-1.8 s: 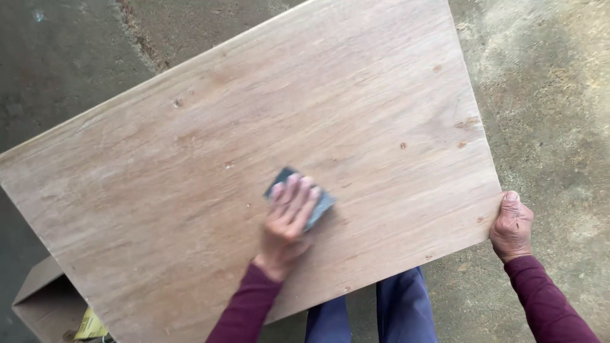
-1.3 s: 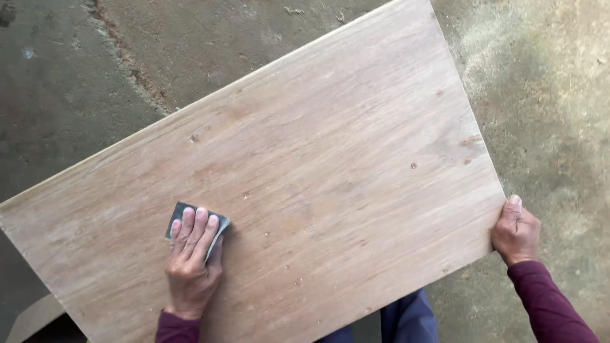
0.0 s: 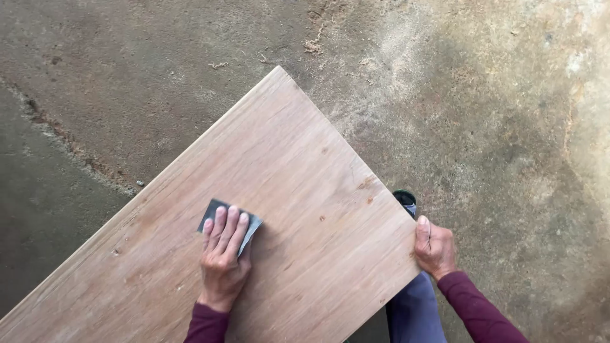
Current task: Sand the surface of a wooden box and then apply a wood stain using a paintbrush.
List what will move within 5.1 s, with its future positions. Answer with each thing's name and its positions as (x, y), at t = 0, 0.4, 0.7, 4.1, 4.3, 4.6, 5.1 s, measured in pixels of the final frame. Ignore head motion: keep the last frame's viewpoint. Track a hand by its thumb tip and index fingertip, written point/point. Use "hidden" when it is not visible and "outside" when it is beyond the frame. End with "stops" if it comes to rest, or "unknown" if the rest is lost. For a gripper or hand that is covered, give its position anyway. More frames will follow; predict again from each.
dark gray sandpaper: (230, 223) (342, 131) (323, 100) (323, 278) (224, 313) (258, 326) outside
left hand: (246, 235)/(248, 214) (352, 145)/(355, 120) (338, 118)/(336, 94) (322, 279)/(299, 271) (243, 306)/(216, 306) (274, 312)/(240, 325) outside
right hand: (420, 220)/(420, 238) (430, 221)/(425, 233) (433, 223)/(430, 235) unknown

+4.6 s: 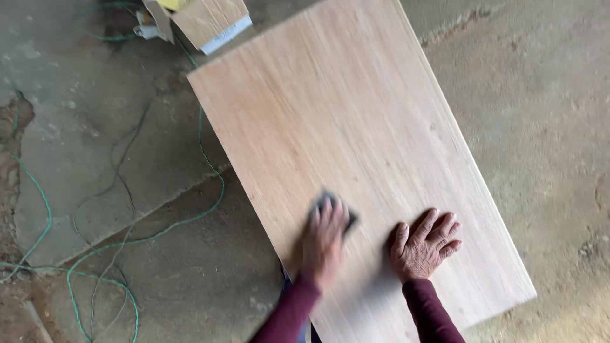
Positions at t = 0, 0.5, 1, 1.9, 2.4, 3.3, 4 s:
dark gray sandpaper: (333, 212) (261, 81) (285, 54) (299, 272) (274, 208) (216, 74) (289, 215)
left hand: (340, 226)/(342, 201) (285, 109)/(278, 85) (301, 78)/(298, 53) (303, 274)/(298, 254) (286, 208)/(277, 190) (237, 96)/(214, 75) (297, 228)/(281, 201)
right hand: (403, 224)/(437, 209) (396, 205)/(436, 188) (400, 207)/(441, 192) (404, 209)/(446, 196) (410, 210)/(450, 199) (429, 217)/(463, 210) (419, 205)/(463, 198)

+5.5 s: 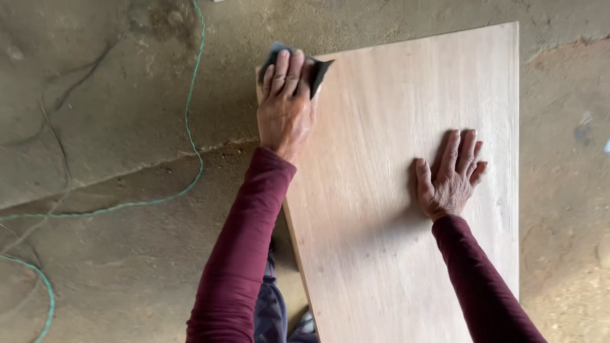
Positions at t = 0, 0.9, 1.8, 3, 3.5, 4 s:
dark gray sandpaper: (295, 70) (326, 178) (433, 287) hidden (369, 154) (385, 68)
left hand: (317, 98)/(318, 74) (336, 201)/(337, 178) (419, 289)/(440, 277) unknown
right hand: (419, 158)/(459, 131) (428, 178)/(459, 154) (452, 333)/(478, 330) (471, 134)/(505, 123) (454, 339)/outside outside

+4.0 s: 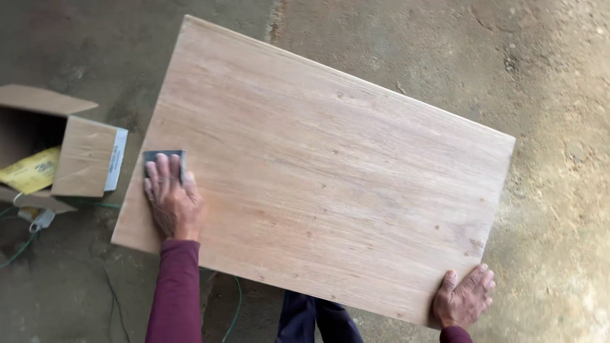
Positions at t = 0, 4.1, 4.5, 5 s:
dark gray sandpaper: (164, 167) hidden outside outside
left hand: (209, 176)/(195, 152) outside outside outside
right hand: (452, 273)/(487, 266) outside outside outside

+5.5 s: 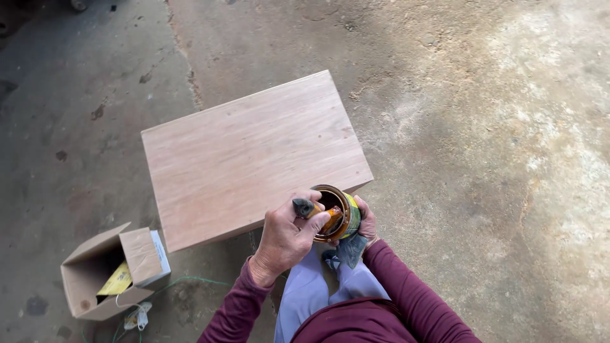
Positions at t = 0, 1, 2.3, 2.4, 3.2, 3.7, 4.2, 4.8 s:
dark gray sandpaper: (352, 250) (330, 224) (318, 210) (317, 206) (325, 197) stops
yellow and green can of wood stain: (333, 213) (329, 183) (308, 171) (308, 167) (317, 160) (315, 164) (323, 161) (328, 161)
paintbrush with orange and black handle: (315, 212) (301, 144) (264, 117) (266, 122) (251, 115) (278, 117) (250, 131) (206, 203)
left hand: (321, 211)/(315, 196) (308, 132)/(305, 137) (262, 102)/(260, 107) (264, 107)/(262, 111) (253, 103)/(247, 106) (281, 109)/(276, 110) (248, 124)/(245, 123) (220, 208)/(211, 198)
right hand: (357, 195)/(336, 198) (360, 182)/(333, 176) (338, 167)/(331, 163) (337, 165)/(328, 161) (347, 155)/(327, 152) (342, 161)/(330, 157) (349, 158)/(325, 156) (333, 151)/(310, 152)

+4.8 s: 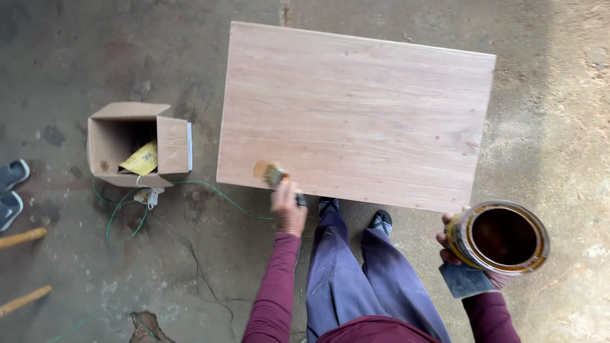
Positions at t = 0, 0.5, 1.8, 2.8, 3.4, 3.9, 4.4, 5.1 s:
dark gray sandpaper: (467, 280) (445, 263) (486, 289) (431, 268) (371, 262) (414, 249) (453, 232) (444, 213)
yellow and green can of wood stain: (496, 238) (471, 221) (517, 249) (463, 232) (406, 230) (444, 218) (483, 201) (471, 181)
paintbrush with orange and black handle: (284, 183) (243, 176) (402, 209) (245, 175) (294, 189) (283, 156) (245, 141) (244, 126)
left hand: (297, 196)/(292, 181) (245, 177)/(240, 172) (407, 222)/(410, 214) (246, 180)/(242, 175) (297, 196)/(295, 188) (292, 167)/(293, 155) (246, 145)/(244, 140) (243, 129)/(239, 124)
right hand: (510, 227)/(469, 206) (477, 204)/(440, 192) (518, 231)/(480, 217) (450, 210)/(429, 198) (394, 207)/(378, 190) (427, 190)/(407, 189) (477, 180)/(452, 166) (452, 155)/(431, 150)

